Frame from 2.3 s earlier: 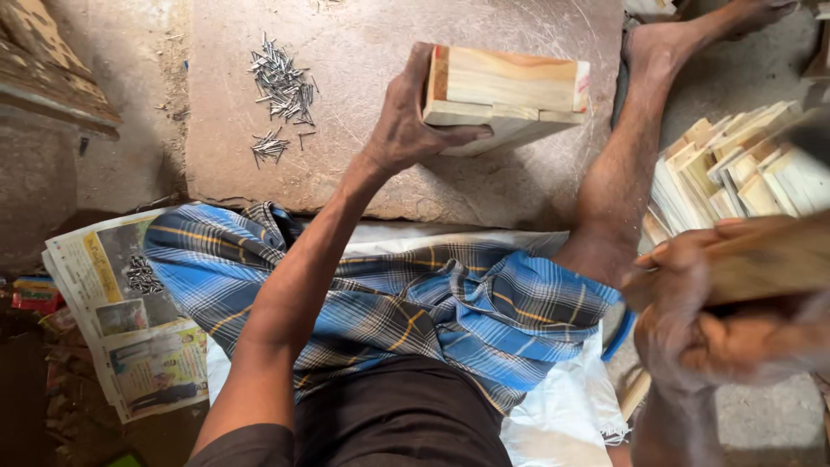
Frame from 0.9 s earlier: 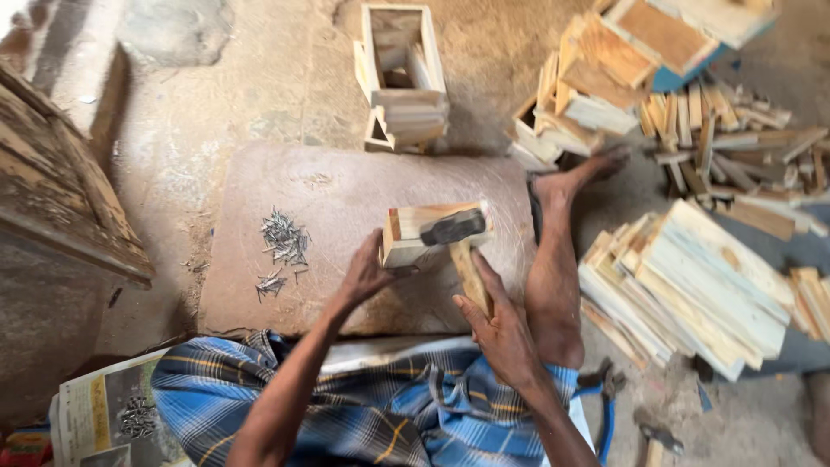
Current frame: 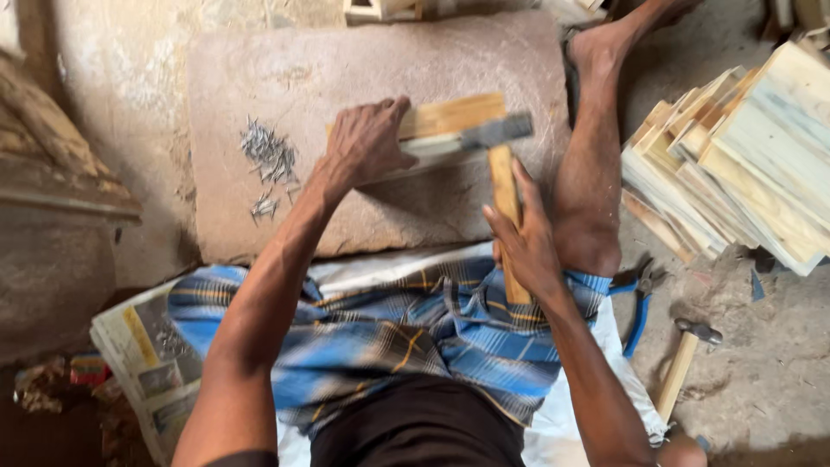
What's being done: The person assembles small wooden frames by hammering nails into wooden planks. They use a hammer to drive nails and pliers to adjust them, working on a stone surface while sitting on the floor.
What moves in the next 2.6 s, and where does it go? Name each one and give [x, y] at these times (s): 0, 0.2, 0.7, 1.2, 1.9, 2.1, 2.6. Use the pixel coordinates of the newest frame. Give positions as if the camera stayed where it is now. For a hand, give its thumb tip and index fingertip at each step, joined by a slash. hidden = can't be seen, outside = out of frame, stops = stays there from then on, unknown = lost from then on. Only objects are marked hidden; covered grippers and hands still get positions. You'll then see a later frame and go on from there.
small wooden box frame: [421, 136] [430, 132] [453, 136] [385, 147] [392, 150] [395, 148] [405, 150]
square-headed hammer with wooden handle: [506, 195] [509, 250] [501, 302] [501, 297] [502, 290] stops
left hand: [412, 157]/[404, 107] [421, 160]/[408, 106] [476, 142]/[493, 122] [322, 177]/[315, 161] [321, 171]/[322, 166] [322, 172]/[316, 163] [266, 188]/[264, 176]
right hand: [485, 213]/[513, 164] [488, 258]/[510, 213] [452, 230]/[458, 217] [444, 174]/[461, 165] [454, 183]/[464, 178] [455, 184]/[464, 180] [462, 189]/[471, 183]

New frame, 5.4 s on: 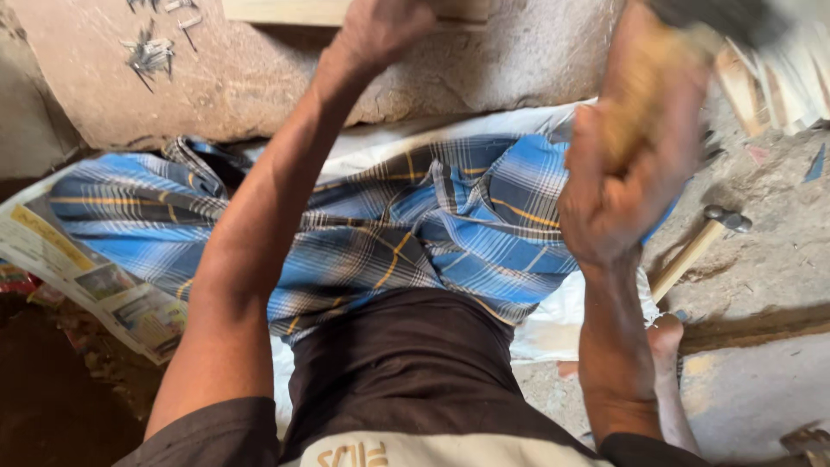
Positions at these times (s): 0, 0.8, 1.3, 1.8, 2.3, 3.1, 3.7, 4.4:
small wooden box frame: [335, 10] [335, 10] [335, 10] outside outside outside stops
square-headed hammer with wooden handle: [661, 84] [535, 44] [524, 108] [494, 149] [494, 149] [511, 125] [505, 127] [496, 131]
right hand: [573, 114]/[642, 67] [523, 98]/[557, 50] [511, 138]/[545, 70] outside outside [475, 142]/[534, 91] [479, 144]/[526, 82] [471, 150]/[517, 89]

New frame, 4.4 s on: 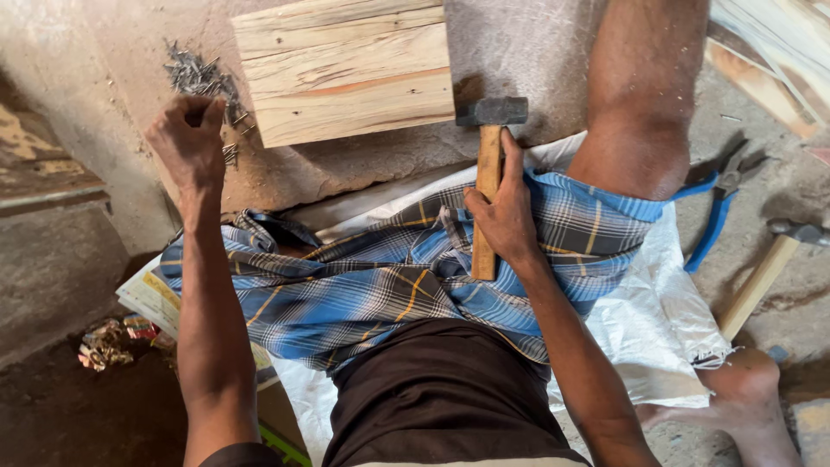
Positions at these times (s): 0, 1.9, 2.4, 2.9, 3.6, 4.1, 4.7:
square-headed hammer with wooden handle: [489, 171] [500, 37] [465, 38] [489, 34] [501, 54] [481, 65] [488, 180]
left hand: [216, 103]/[210, 102] [424, 10]/[430, 16] unknown
right hand: [470, 191]/[506, 130] [494, 92]/[508, 32] [486, 106]/[487, 40] [498, 101]/[497, 32] [529, 129]/[533, 73] [487, 131]/[494, 84] [461, 212]/[486, 183]

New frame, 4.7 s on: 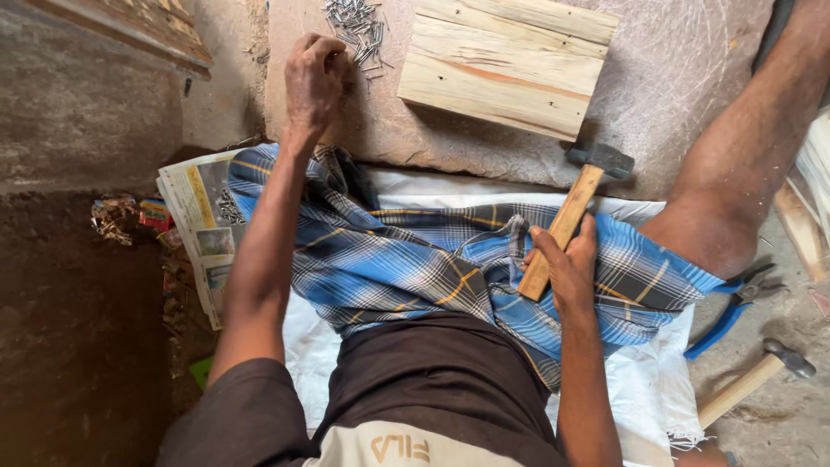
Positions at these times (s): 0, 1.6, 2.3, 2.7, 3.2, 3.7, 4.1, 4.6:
small wooden box frame: [506, 65] [506, 65] [506, 65] [506, 65] [506, 65] [519, 77] stops
square-headed hammer with wooden handle: [575, 210] [646, 147] [757, 201] [759, 143] [598, 148] [557, 216] stops
right hand: [536, 229]/[563, 214] [595, 189]/[664, 153] [626, 206]/[686, 196] [674, 183]/[698, 178] [574, 193]/[620, 149] [522, 252]/[572, 211] [519, 253]/[568, 211] [516, 251]/[563, 215]

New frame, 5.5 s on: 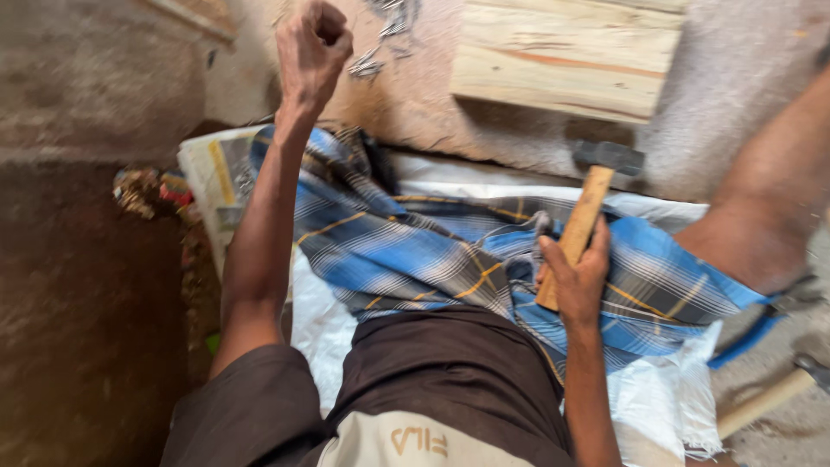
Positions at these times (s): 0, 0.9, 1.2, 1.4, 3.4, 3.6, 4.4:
small wooden box frame: [568, 54] [568, 54] [568, 54] [568, 54] [568, 54] [568, 54] [544, 70]
square-headed hammer with wooden handle: [585, 210] [585, 212] [584, 214] [585, 215] [614, 163] [644, 169] outside
left hand: [340, 31]/[337, 27] [366, 58]/[359, 54] [369, 19]/[369, 23] [379, 11]/[379, 18] unknown
right hand: [542, 241]/[588, 207] [541, 236]/[584, 206] [543, 237]/[584, 209] [545, 235]/[584, 207] [592, 204]/[635, 161] [609, 217]/[657, 169] [647, 222]/[681, 205]

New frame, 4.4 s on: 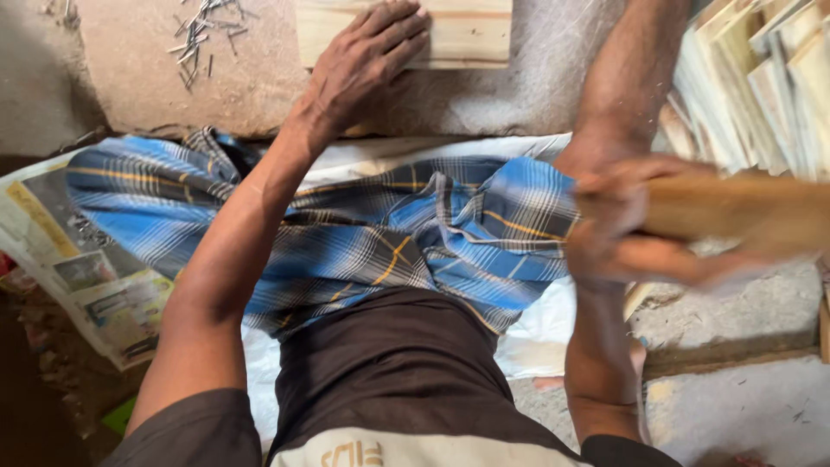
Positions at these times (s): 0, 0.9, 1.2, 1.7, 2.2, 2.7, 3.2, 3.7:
small wooden box frame: [409, 29] [405, 27] [407, 26] [423, 4] stops
square-headed hammer with wooden handle: [739, 210] [522, 99] [551, 86] [501, 164] [468, 182] [461, 179] stops
blue-handled pliers: [642, 209] [642, 209] [642, 209] [642, 209] [642, 209] [642, 209] [627, 196] [660, 203]
left hand: [408, 74]/[420, 35] [406, 66]/[418, 24] [408, 70]/[417, 28] [389, 50]/outside unknown
right hand: [544, 165]/[570, 143] [518, 168]/[531, 124] [529, 167]/[550, 128] [486, 208]/[518, 168] [456, 207]/[497, 160] [634, 202]/[675, 205] [594, 216]/[637, 207] [668, 246]/[656, 220]

